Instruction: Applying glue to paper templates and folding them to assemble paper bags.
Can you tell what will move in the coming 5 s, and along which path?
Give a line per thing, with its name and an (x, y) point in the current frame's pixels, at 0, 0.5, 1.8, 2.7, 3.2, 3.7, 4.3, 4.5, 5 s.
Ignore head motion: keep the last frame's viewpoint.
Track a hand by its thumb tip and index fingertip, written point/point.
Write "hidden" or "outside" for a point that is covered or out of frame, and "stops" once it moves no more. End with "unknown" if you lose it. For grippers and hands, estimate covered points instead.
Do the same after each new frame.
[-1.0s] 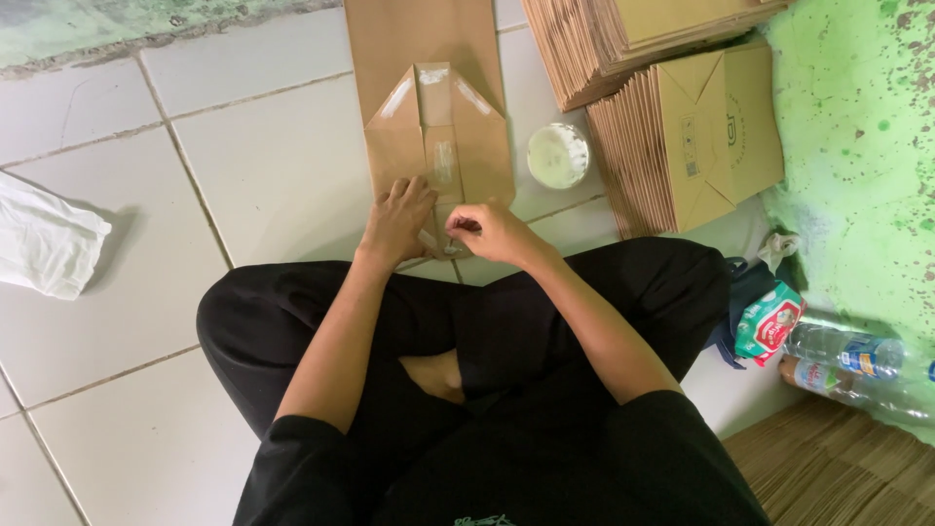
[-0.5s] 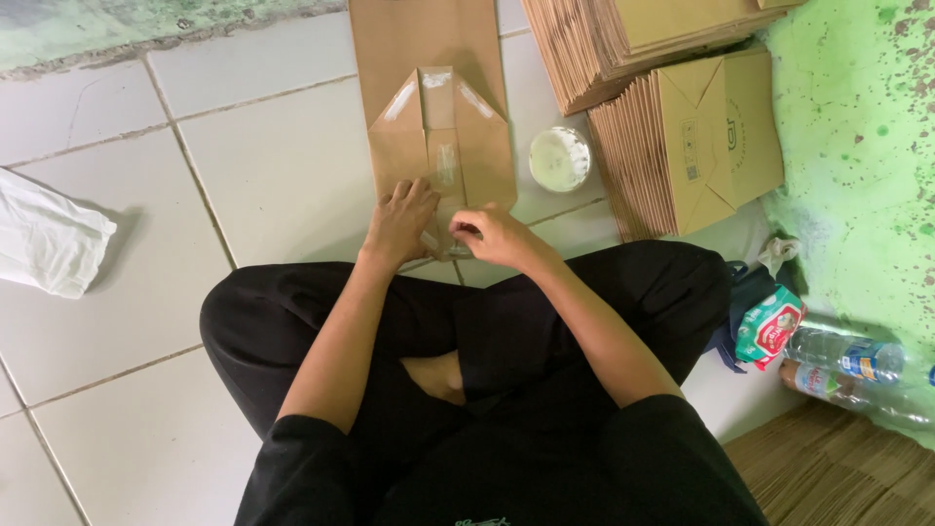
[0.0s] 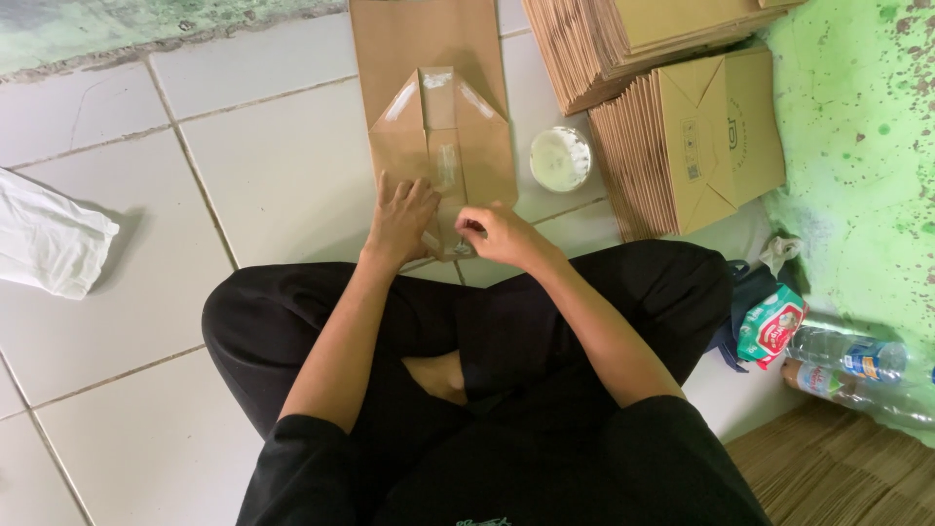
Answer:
small glue brush: (463, 241) (466, 234) (562, 159) (503, 212) (512, 199) (499, 220) (495, 223) (485, 235) (457, 235)
left hand: (423, 254)/(434, 200) (423, 250)/(433, 199) (433, 255)/(467, 216) (435, 257)/(465, 217) (438, 261)/(466, 217) (437, 262)/(468, 219) (437, 259)/(465, 220) (438, 260)/(465, 219) (433, 258)/(459, 199)
right hand: (462, 232)/(461, 234) (468, 221)/(467, 222) (585, 145)/(591, 140) (510, 201)/(506, 197) (517, 188)/(516, 187) (504, 205)/(504, 204) (505, 209)/(503, 207) (488, 224)/(488, 222) (468, 221)/(466, 217)

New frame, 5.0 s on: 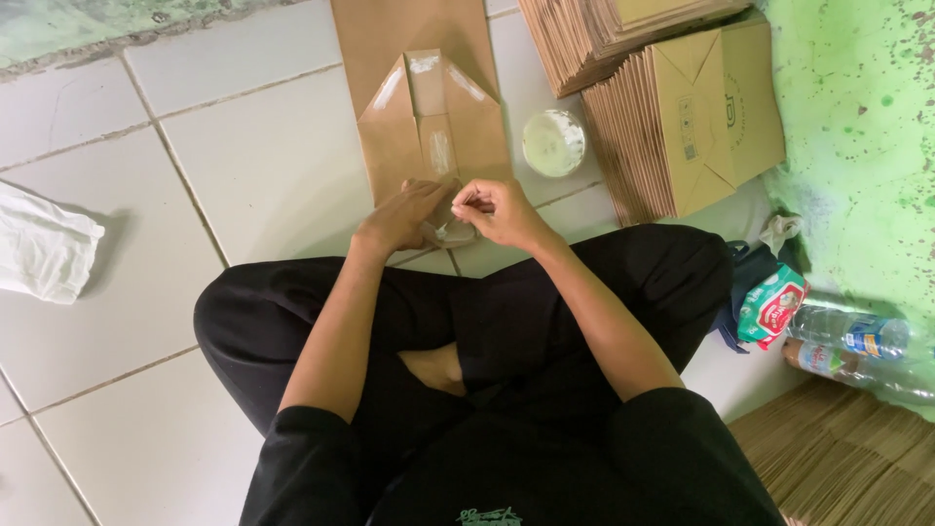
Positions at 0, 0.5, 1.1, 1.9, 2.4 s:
small glue brush: (447, 224) (450, 236) (548, 142) (551, 144) (551, 149)
left hand: (425, 248)/(449, 188) (419, 252)/(448, 191) (423, 251)/(449, 190) (383, 199)/(396, 158) (397, 195)/(401, 156)
right hand: (458, 209)/(456, 205) (456, 222)/(456, 224) (571, 125)/(568, 124) (577, 129)/(567, 119) (555, 136)/(560, 141)

